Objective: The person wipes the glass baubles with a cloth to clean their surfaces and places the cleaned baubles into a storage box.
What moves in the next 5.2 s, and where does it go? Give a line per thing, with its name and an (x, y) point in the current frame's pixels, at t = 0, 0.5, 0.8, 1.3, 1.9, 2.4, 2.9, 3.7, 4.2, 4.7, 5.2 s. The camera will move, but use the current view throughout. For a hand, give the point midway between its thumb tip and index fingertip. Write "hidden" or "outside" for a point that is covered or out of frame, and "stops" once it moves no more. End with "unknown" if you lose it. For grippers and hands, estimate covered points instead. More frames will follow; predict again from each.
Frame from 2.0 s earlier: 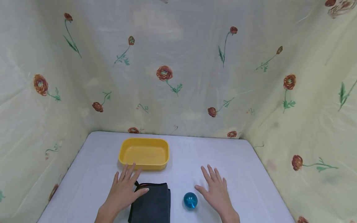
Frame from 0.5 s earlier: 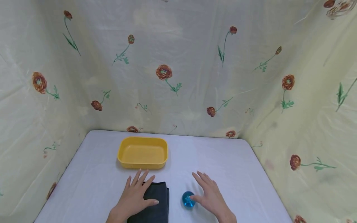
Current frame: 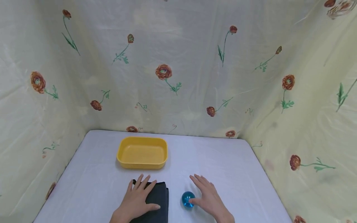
right hand: (195, 182) (193, 185) (192, 187) (192, 188) (189, 190) (189, 193) stops

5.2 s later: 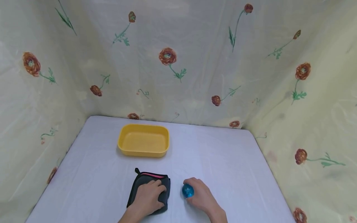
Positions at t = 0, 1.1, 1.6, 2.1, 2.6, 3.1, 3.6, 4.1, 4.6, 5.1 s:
dark gray folded cloth: (150, 192) (150, 191) (151, 190) (152, 189) (155, 187) (157, 184) (159, 180) (162, 179) (166, 178) (168, 177)
blue glass bauble: (188, 191) (191, 188) (191, 186) (191, 184) (191, 183) (190, 178) (190, 176) (190, 174) (187, 173) (185, 173)
left hand: (174, 192) (171, 189) (170, 186) (170, 180) (170, 174) (171, 169) (172, 166) (173, 163) (177, 162) (179, 162)
right hand: (191, 185) (194, 182) (194, 180) (194, 178) (193, 176) (192, 173) (193, 170) (192, 169) (190, 168) (188, 168)

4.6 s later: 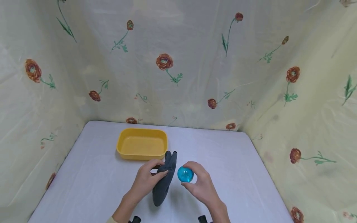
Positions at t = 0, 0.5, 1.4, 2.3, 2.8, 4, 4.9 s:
dark gray folded cloth: (164, 179) (166, 179) (167, 176) (168, 173) (168, 172) (169, 171) (171, 170)
left hand: (175, 163) (177, 163) (179, 160) (180, 159) stops
right hand: (188, 170) (186, 169) (184, 168) (182, 167) (182, 166) (185, 161) (187, 160)

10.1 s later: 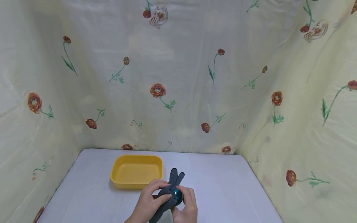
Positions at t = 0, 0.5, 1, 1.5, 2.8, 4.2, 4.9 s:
right hand: (180, 189) (181, 189) (181, 189) (181, 189) (184, 188) (185, 185) (187, 185)

